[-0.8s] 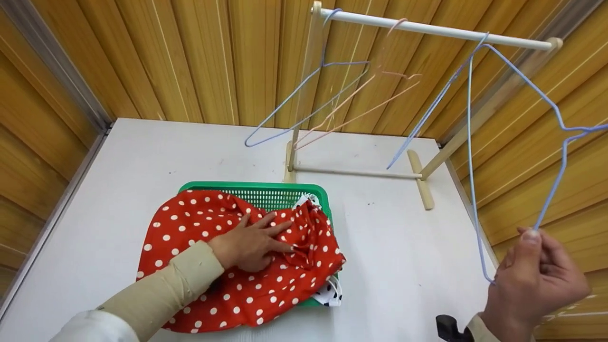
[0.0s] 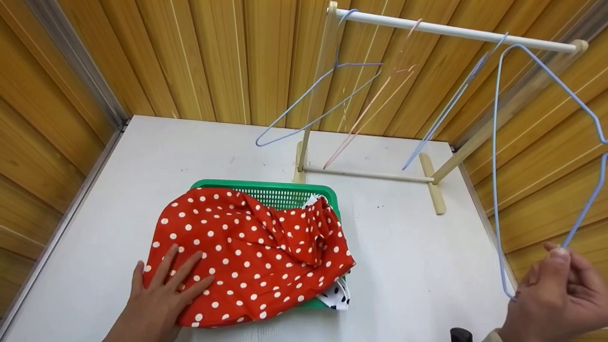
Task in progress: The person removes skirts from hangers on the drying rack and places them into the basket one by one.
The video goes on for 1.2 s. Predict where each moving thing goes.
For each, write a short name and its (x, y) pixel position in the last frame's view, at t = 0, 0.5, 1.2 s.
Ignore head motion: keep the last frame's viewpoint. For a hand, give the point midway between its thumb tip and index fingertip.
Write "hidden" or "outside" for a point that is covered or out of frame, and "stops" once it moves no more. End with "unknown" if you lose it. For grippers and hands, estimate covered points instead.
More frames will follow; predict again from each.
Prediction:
red polka-dot skirt: (249, 255) (267, 244) (274, 243)
left hand: (208, 308) (220, 214) (276, 212)

